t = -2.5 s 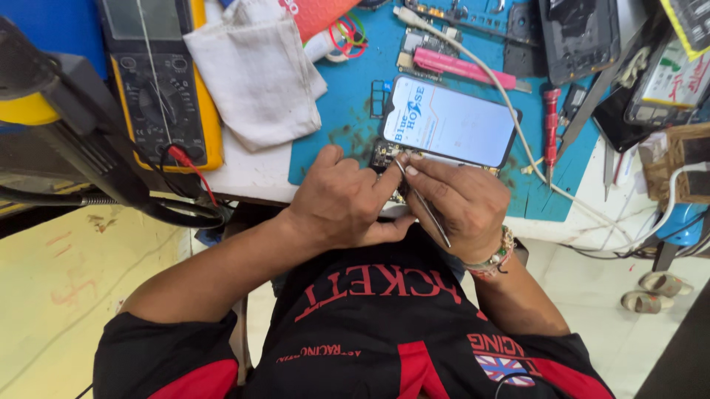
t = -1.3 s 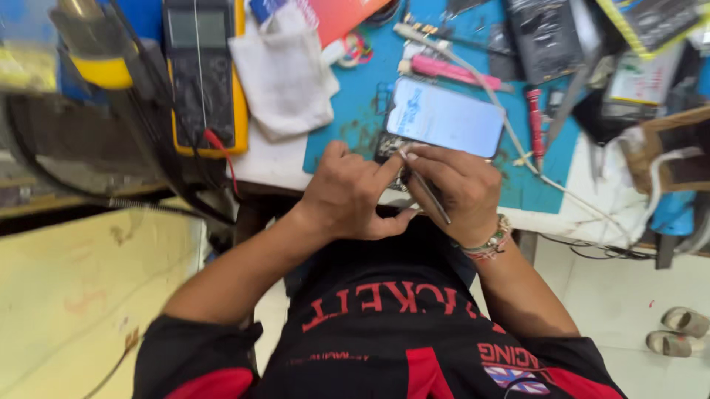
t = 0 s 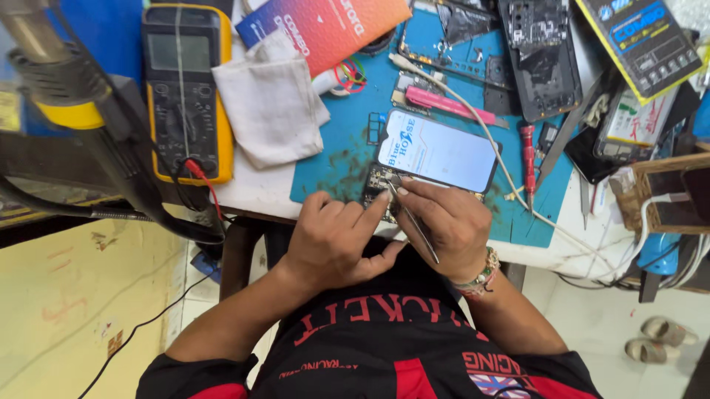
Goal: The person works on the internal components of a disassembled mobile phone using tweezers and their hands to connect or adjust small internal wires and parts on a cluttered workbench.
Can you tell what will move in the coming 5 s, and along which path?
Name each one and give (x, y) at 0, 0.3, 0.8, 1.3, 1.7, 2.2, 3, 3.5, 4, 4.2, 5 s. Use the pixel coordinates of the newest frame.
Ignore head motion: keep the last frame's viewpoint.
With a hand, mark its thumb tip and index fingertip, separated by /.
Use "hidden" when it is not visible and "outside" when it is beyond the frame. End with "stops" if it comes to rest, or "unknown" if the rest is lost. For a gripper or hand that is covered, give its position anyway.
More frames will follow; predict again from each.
metal tweezers: (415, 226) (417, 222) (417, 221) (419, 220) (416, 216) (416, 215) (416, 218) (429, 226) (446, 224) (447, 221) (427, 215)
left hand: (397, 245)/(384, 198) (397, 261)/(370, 238) (402, 262)/(378, 231) (386, 228)/(373, 233) (389, 227)/(375, 234) (388, 226)/(375, 234) (389, 227)/(378, 230) (386, 224)/(373, 235) (386, 222)/(371, 239) (385, 220)/(371, 237) (388, 221)/(366, 221)
right hand: (400, 206)/(403, 190) (401, 204)/(403, 188) (401, 204)/(403, 185) (403, 205)/(401, 181) (399, 202)/(395, 177) (397, 202)/(396, 176) (398, 202)/(396, 179) (411, 204)/(413, 187) (428, 202)/(433, 191) (426, 201)/(433, 188) (406, 202)/(412, 182)

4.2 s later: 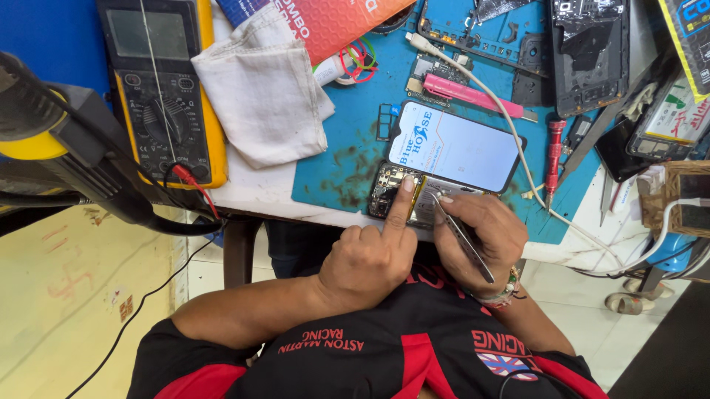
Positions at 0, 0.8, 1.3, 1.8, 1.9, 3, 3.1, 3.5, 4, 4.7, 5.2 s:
metal tweezers: (461, 237) (441, 232) (427, 230) (425, 229) (425, 229) (414, 231) stops
left hand: (395, 229)/(379, 247) (399, 236)/(375, 234) (385, 205)/(386, 188) (386, 204)/(384, 188) (386, 204)/(385, 189) (382, 206)/(395, 179) stops
right hand: (439, 211)/(449, 202) (419, 214)/(428, 197) (409, 212)/(408, 195) (408, 211)/(407, 193) (408, 210)/(407, 192) (397, 215)/(399, 197) (396, 217)/(399, 197) (396, 214)/(400, 197) (396, 214)/(401, 197) (393, 211)/(400, 196) (393, 209)/(402, 198)

